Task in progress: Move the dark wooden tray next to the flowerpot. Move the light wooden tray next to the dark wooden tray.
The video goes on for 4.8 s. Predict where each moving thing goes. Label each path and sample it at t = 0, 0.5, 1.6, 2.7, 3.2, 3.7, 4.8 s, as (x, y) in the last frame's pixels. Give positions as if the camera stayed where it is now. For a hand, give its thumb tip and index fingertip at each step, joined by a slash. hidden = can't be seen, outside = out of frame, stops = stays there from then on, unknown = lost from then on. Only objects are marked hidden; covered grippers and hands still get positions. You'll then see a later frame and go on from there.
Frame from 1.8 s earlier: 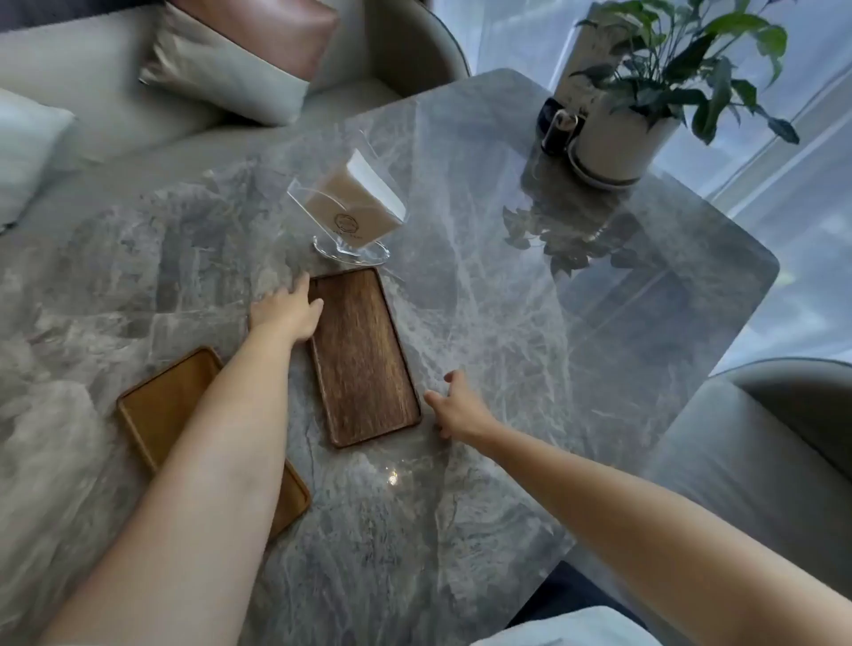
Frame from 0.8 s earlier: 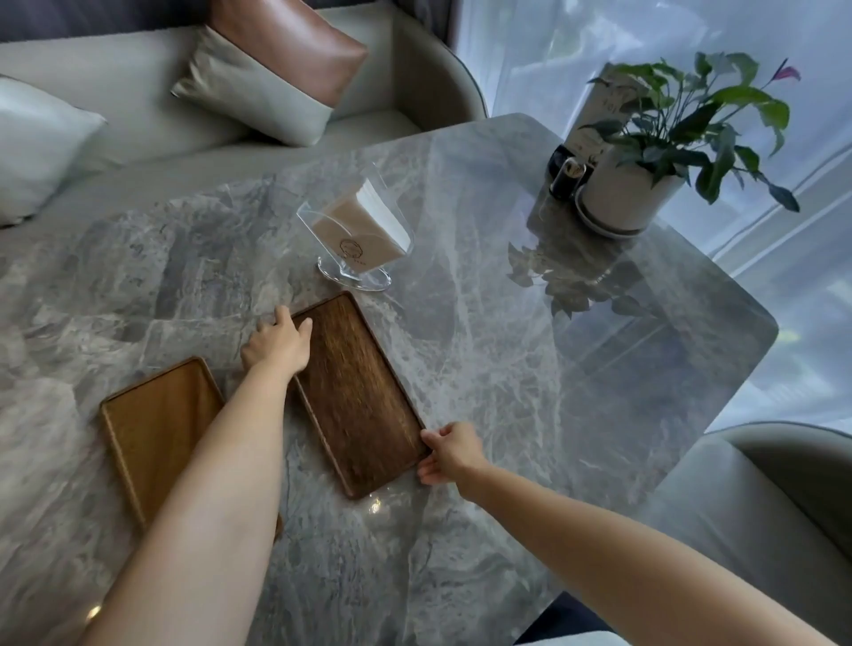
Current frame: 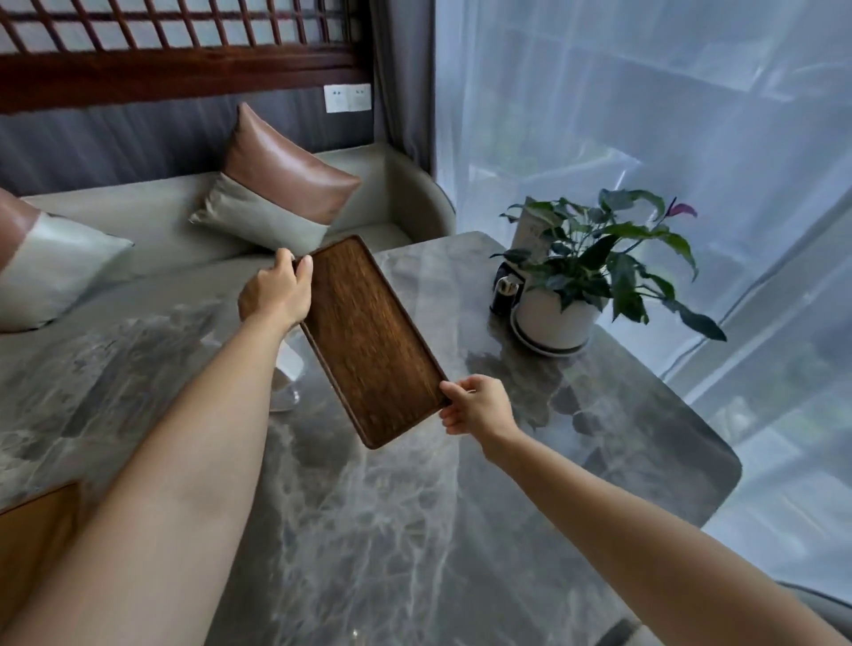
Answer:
dark wooden tray: (370, 341) (487, 362) (507, 364) stops
light wooden tray: (33, 553) (33, 553) (33, 553) (33, 553) (33, 553) (33, 553) outside
left hand: (301, 255)/(286, 266) (431, 305)/(407, 310) (462, 319)/(440, 321) (264, 284)/(241, 236) outside outside outside
right hand: (441, 382)/(447, 398) (549, 383)/(553, 393) (562, 385)/(567, 390) (334, 308)/(370, 256) (35, 465)/(90, 380) (7, 637)/(71, 564) (77, 607)/(63, 634)

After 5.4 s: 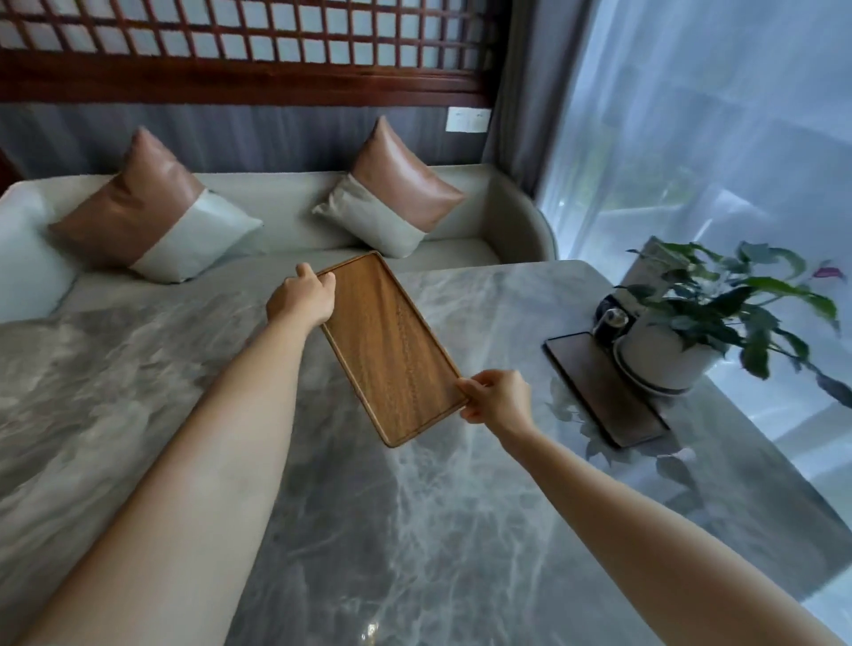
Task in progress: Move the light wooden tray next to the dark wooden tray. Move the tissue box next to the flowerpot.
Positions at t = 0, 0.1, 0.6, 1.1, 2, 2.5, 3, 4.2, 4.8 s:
light wooden tray: (390, 349) (435, 345) (540, 377) (549, 397) stops
clear acrylic tissue box with napkins: (395, 351) (395, 351) (395, 351) (395, 351) (395, 351) (395, 351) (395, 351) (441, 335) (664, 366)
left hand: (323, 271)/(299, 278) (374, 265)/(350, 273) (498, 314)/(470, 314) (508, 342)/(482, 341) (516, 352)/(490, 341) (523, 324)/(505, 298) (397, 284)/(398, 246) (433, 344)/(421, 305) (656, 376)/(640, 332)
right hand: (457, 380)/(460, 396) (502, 378)/(504, 391) (600, 411)/(605, 423) (602, 423)/(615, 432) (625, 432)/(610, 416) (575, 372)/(587, 369) (432, 327)/(462, 280) (461, 351)/(472, 291) (692, 392)/(720, 325)

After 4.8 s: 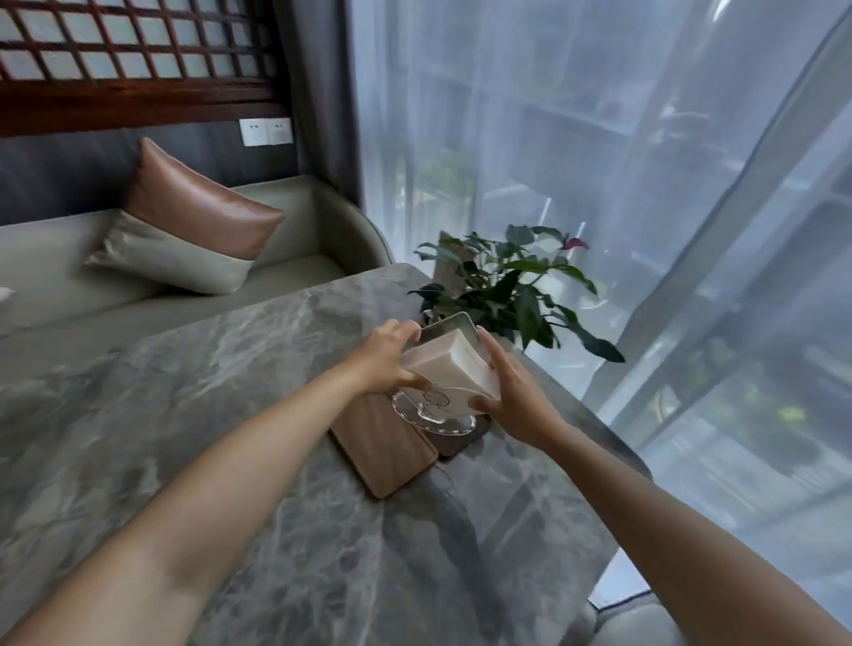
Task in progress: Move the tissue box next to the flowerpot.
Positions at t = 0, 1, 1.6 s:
clear acrylic tissue box with napkins: (446, 373) (634, 416) (641, 417)
left hand: (432, 390)/(416, 344) (622, 420)/(613, 373) (635, 406)/(627, 355)
right hand: (467, 398)/(476, 322) (649, 440)/(673, 387) (655, 441)/(694, 387)

